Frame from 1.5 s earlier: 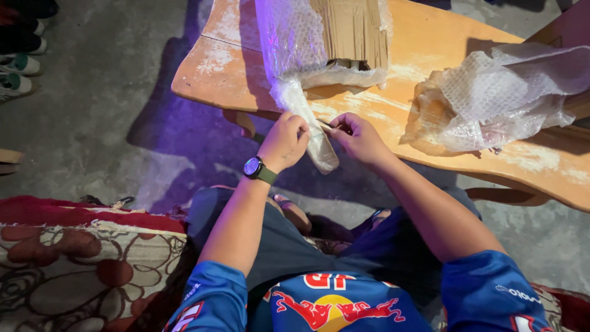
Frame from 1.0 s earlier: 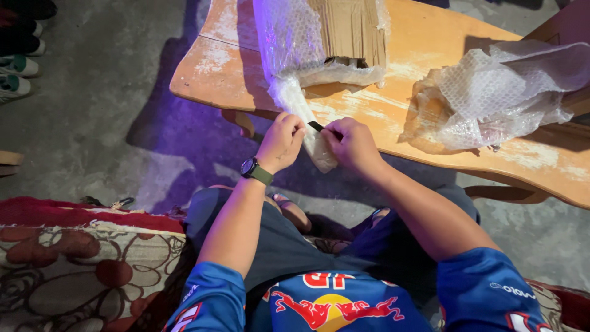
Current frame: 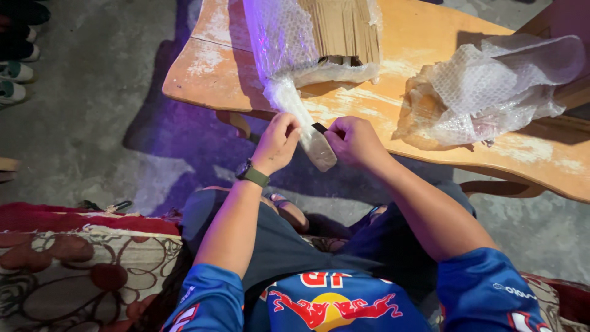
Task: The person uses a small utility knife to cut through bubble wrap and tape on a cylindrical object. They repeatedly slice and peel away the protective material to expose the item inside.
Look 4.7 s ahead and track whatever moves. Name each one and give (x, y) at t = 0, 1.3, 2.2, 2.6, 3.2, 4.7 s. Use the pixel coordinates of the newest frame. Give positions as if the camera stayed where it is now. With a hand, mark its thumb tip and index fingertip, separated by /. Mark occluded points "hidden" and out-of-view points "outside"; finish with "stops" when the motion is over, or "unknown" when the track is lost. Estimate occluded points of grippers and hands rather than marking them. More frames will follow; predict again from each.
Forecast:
black utility knife blade: (320, 128) (311, 132) (335, 124) (349, 109) (355, 118) (355, 118)
left hand: (299, 130)/(295, 125) (302, 131)/(300, 128) (302, 139)/(301, 135) (308, 135)/(305, 122) (306, 143)/(304, 140) (312, 146)/(310, 145)
right hand: (328, 134)/(331, 136) (321, 138)/(325, 138) (345, 131)/(348, 131) (348, 109)/(353, 100) (314, 131)/(309, 125) (319, 157)/(319, 110)

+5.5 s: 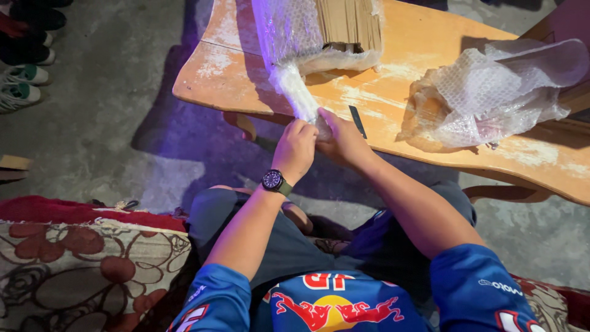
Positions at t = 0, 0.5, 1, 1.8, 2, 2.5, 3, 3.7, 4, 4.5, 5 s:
black utility knife blade: (358, 121) (358, 121) (353, 117) (339, 119) (323, 129) (319, 134) (318, 137) (336, 138) (327, 141) (322, 143) (353, 122)
left hand: (315, 135)/(316, 133) (314, 140)/(314, 136) (306, 135)/(303, 128) (305, 136)/(304, 127) (304, 138)/(303, 132) (310, 139)/(308, 132) (311, 138)/(310, 134) (313, 144)/(313, 136) (313, 144)/(315, 140) (314, 142)/(313, 139) (319, 147)/(314, 132)
right hand: (315, 141)/(322, 109) (314, 142)/(319, 110) (349, 147)/(361, 122) (350, 126)/(348, 114) (338, 135)/(335, 121) (332, 144)/(334, 141) (331, 145)/(336, 146) (345, 149)/(349, 146) (334, 151)/(338, 148) (334, 151)/(336, 150) (362, 134)/(367, 132)

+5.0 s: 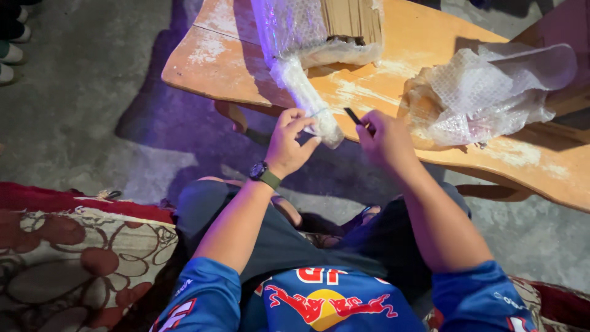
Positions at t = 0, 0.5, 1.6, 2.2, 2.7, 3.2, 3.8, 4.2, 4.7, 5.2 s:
black utility knife blade: (353, 116) (362, 107) (362, 107) (362, 107) (362, 107) (362, 107) (362, 107) (362, 107) (356, 107) (349, 111)
bubble-wrapped cardboard package with protruding cylindrical part: (301, 47) (303, 48) (305, 49) (304, 50) (301, 52) (299, 51) (301, 54) (300, 54) (295, 54) (293, 56)
left hand: (316, 141)/(312, 126) (317, 140)/(322, 138) (314, 143)/(316, 141) (319, 142)/(321, 139) (314, 145)/(312, 140) (317, 151)/(316, 147) (323, 158)/(316, 156) (311, 147)/(309, 136) (299, 119)/(288, 106) (288, 116)/(286, 116)
right hand: (360, 130)/(364, 127) (334, 119)/(345, 119) (331, 126)/(339, 128) (332, 142)/(329, 137) (360, 86)/(369, 109) (329, 149)/(330, 143) (336, 152)/(337, 148) (340, 152)/(338, 145) (349, 119)/(356, 111) (361, 118)/(361, 106)

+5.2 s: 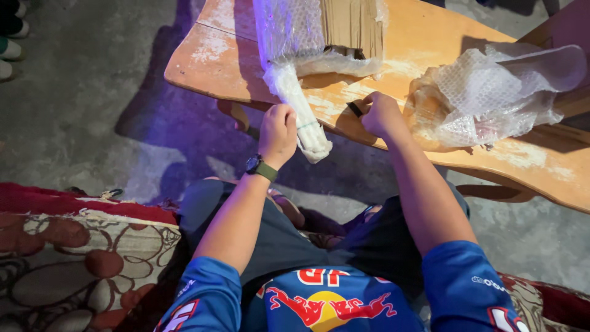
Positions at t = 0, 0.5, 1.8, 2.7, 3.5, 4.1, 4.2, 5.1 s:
black utility knife blade: (355, 109) (351, 108) (347, 114) (311, 102) (320, 118) (320, 97) stops
bubble-wrapped cardboard package with protruding cylindrical part: (300, 52) (300, 50) (309, 47) (304, 54) (312, 51) stops
left hand: (293, 113)/(291, 113) (297, 116)/(293, 115) (301, 117)/(296, 115) (302, 114)/(302, 115) (305, 113)/(307, 113) (308, 111)/(304, 106) stops
right hand: (366, 116)/(367, 104) (360, 115)/(360, 105) (341, 121)/(346, 111) (318, 109)/(321, 107) (327, 118)/(333, 121) (324, 105)/(331, 108) (320, 105)/(326, 108) (319, 103)/(326, 107)

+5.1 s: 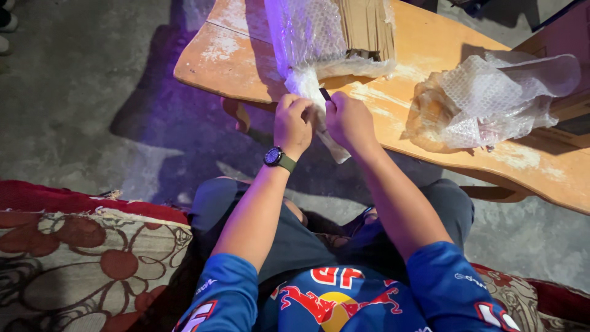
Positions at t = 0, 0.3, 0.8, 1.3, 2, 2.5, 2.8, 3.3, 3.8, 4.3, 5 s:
black utility knife blade: (325, 95) (318, 102) (327, 98) (324, 99) (326, 101) (333, 100) (337, 99) (336, 107) (346, 102) stops
bubble-wrapped cardboard package with protruding cylindrical part: (317, 52) (315, 51) (318, 51) (320, 51) (319, 52) (319, 57) (322, 54) (325, 52) (335, 40) (337, 21) (334, 34)
left hand: (313, 109)/(310, 104) (306, 106)/(305, 106) (309, 109)/(312, 108) (312, 109)/(311, 106) (305, 114)/(307, 112) (317, 115)/(306, 113) (314, 108)/(311, 103) (315, 112)/(312, 113) (321, 113)/(317, 114) (318, 115)/(311, 110) (319, 114)/(316, 117)
right hand: (327, 103)/(333, 107) (320, 110)/(325, 113) (332, 105)/(337, 110) (324, 106)/(329, 109) (329, 110)/(333, 112) (332, 110)/(333, 116) (336, 108)/(335, 113) (336, 115)/(339, 107) (346, 110)/(352, 106) (351, 112)/(356, 107) (342, 111)/(349, 100)

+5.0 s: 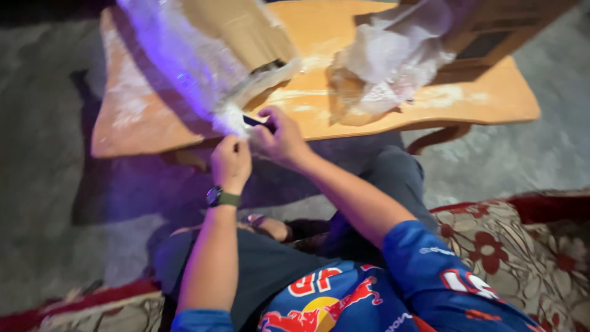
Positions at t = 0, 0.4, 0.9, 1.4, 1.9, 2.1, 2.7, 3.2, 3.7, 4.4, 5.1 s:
black utility knife blade: (256, 123) (257, 122) (253, 123) (254, 120) (249, 107) (251, 109) (246, 100) (259, 104) (247, 116) (242, 104) (248, 103)
bubble-wrapped cardboard package with protruding cylindrical part: (218, 65) (223, 75) (222, 78) (220, 77) (219, 76) (216, 73) (217, 74) (219, 80) (218, 78) (219, 82) (218, 85)
left hand: (242, 139)/(241, 142) (243, 142)/(242, 140) (243, 139)/(241, 143) (240, 140)/(240, 145) (240, 141)/(239, 146) (239, 140)/(238, 143) (243, 143)/(242, 147) (238, 137)/(234, 137) (235, 140)/(237, 144) (233, 144)/(232, 145) (230, 144)/(227, 146)
right hand: (258, 128)/(261, 116) (255, 122)/(258, 119) (250, 122)/(256, 121) (252, 117)/(259, 121) (249, 102)/(250, 104) (247, 103)/(252, 105) (243, 95)/(247, 97) (258, 98)/(260, 100) (243, 110)/(244, 109) (241, 99)/(248, 103) (245, 97)/(249, 101)

